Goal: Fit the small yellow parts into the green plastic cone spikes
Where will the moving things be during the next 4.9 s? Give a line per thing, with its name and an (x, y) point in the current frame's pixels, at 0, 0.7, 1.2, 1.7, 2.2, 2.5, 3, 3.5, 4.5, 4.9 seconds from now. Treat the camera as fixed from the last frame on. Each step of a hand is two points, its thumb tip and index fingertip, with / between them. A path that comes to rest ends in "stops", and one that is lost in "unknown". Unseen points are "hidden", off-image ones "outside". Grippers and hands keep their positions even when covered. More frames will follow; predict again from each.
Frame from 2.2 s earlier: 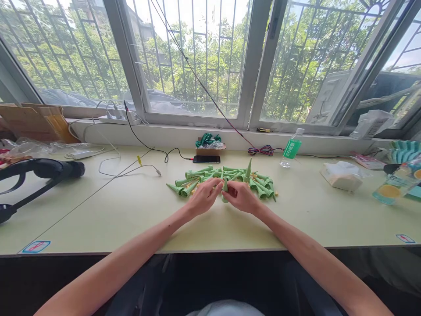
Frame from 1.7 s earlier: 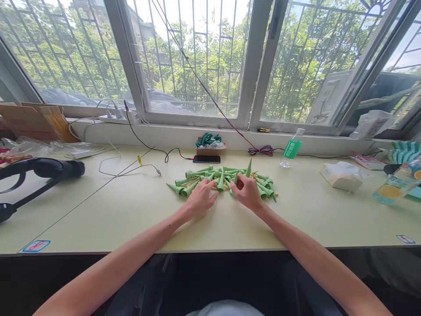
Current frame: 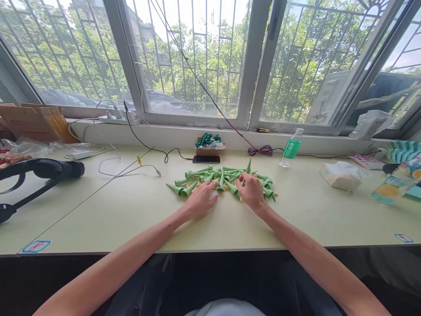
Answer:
green plastic cone spike: (222, 183) (222, 183) (222, 183) (222, 183) (222, 188) (221, 187) (220, 183) (221, 187) (222, 189) (223, 191)
left hand: (218, 194)/(221, 186) (218, 194)/(221, 187) (218, 193)/(221, 187) (218, 193)/(221, 187) (220, 195)/(220, 195) (219, 194)/(218, 194) (221, 191)/(219, 192) (220, 193)/(219, 194) stops
right hand: (239, 180)/(240, 184) (239, 180)/(240, 183) (241, 177)/(240, 178) (238, 177)/(237, 179) (226, 192)/(223, 192) (225, 190)/(223, 189) (225, 184)/(221, 183) (228, 185)/(225, 183) (233, 190)/(232, 189) (233, 185)/(232, 182)

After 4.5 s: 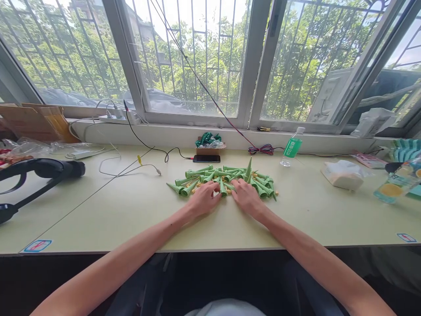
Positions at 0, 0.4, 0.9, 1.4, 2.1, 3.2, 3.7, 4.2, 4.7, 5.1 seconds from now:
green plastic cone spike: (222, 188) (224, 190) (228, 195) (223, 190) (236, 174) (238, 173) (244, 172) stops
green plastic cone spike: hidden hidden hidden hidden hidden hidden hidden hidden (210, 182) (217, 176)
left hand: (220, 193)/(219, 195) (222, 194)/(221, 196) (226, 204)/(225, 202) (226, 192)/(221, 191) (230, 197)/(231, 196) (218, 189)/(219, 186) (210, 189)/(212, 180) (209, 188)/(210, 186) (212, 187)/(210, 187) (220, 187)/(214, 185)
right hand: (234, 190)/(233, 188) (233, 185)/(232, 181) (228, 187)/(229, 185) (227, 181)/(225, 183) (232, 177)/(234, 179) (234, 178)/(235, 173) (239, 175)/(241, 166) (239, 178)/(240, 170) (219, 197)/(216, 195) (221, 188)/(221, 184)

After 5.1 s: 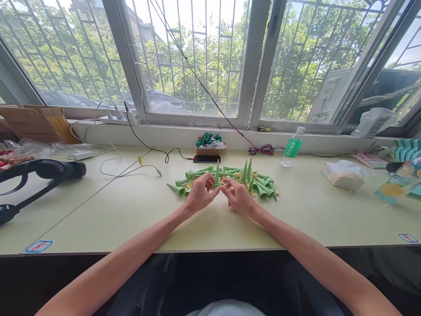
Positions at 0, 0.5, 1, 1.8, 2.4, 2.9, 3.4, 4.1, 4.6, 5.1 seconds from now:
green plastic cone spike: (217, 176) (226, 187) (229, 186) (228, 188) (227, 188) (227, 188) (227, 187) (225, 188) (222, 190) (222, 192)
small yellow part: hidden hidden hidden hidden hidden hidden hidden (215, 187) (216, 176) (222, 178)
left hand: (220, 187)/(214, 185) (226, 200)/(224, 192) (223, 203)/(225, 206) (207, 187)/(207, 190) (207, 187)/(209, 191) (208, 187)/(210, 189) (212, 188)/(214, 187) (212, 188)/(212, 193) (213, 180)/(217, 181) (219, 186)/(221, 185)
right hand: (222, 188)/(221, 184) (224, 190)/(230, 192) (228, 190)/(233, 192) (227, 191)/(231, 193) (227, 192)/(230, 194) (226, 192)/(229, 194) (226, 192)/(229, 194) (225, 194)/(229, 196) (222, 195)/(223, 194) (227, 182)/(227, 187)

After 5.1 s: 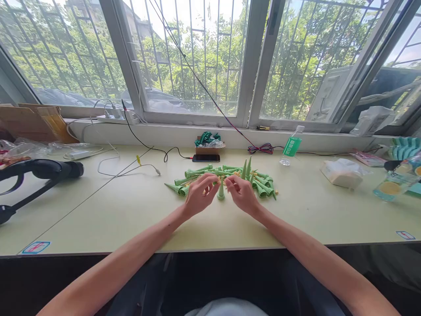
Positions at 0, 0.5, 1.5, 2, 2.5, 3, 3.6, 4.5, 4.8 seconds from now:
small yellow part: (222, 177) (225, 180) (231, 184) (229, 184) (225, 182) (224, 182) stops
left hand: (219, 185)/(220, 184) (223, 191)/(227, 191) (227, 194)/(225, 196) (224, 192)/(221, 195) (221, 192)/(219, 192) (220, 193)/(219, 192) (219, 191)/(219, 191) (224, 188)/(219, 187) (224, 187)/(219, 186)

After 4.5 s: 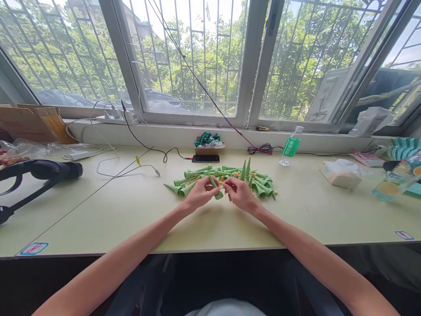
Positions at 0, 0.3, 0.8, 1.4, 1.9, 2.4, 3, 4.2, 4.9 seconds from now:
left hand: (223, 188)/(219, 187) (224, 188)/(219, 187) (224, 186)/(219, 186) (225, 189)/(221, 189) (224, 184)/(219, 186) (223, 183)/(218, 186) (224, 185)/(219, 186) (223, 188)/(219, 189) (218, 177)/(216, 185)

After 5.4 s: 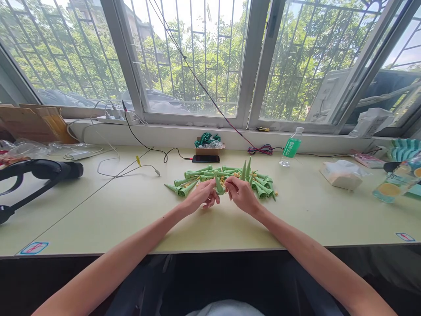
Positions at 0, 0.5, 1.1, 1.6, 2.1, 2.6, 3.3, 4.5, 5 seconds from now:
green plastic cone spike: (219, 185) (220, 186) (222, 196) stops
left hand: (220, 178)/(221, 190) (224, 183)/(221, 186) (224, 189)/(220, 183) (223, 189)/(220, 182) (222, 182)/(220, 181) (220, 178)/(220, 187) (221, 181)/(221, 185) stops

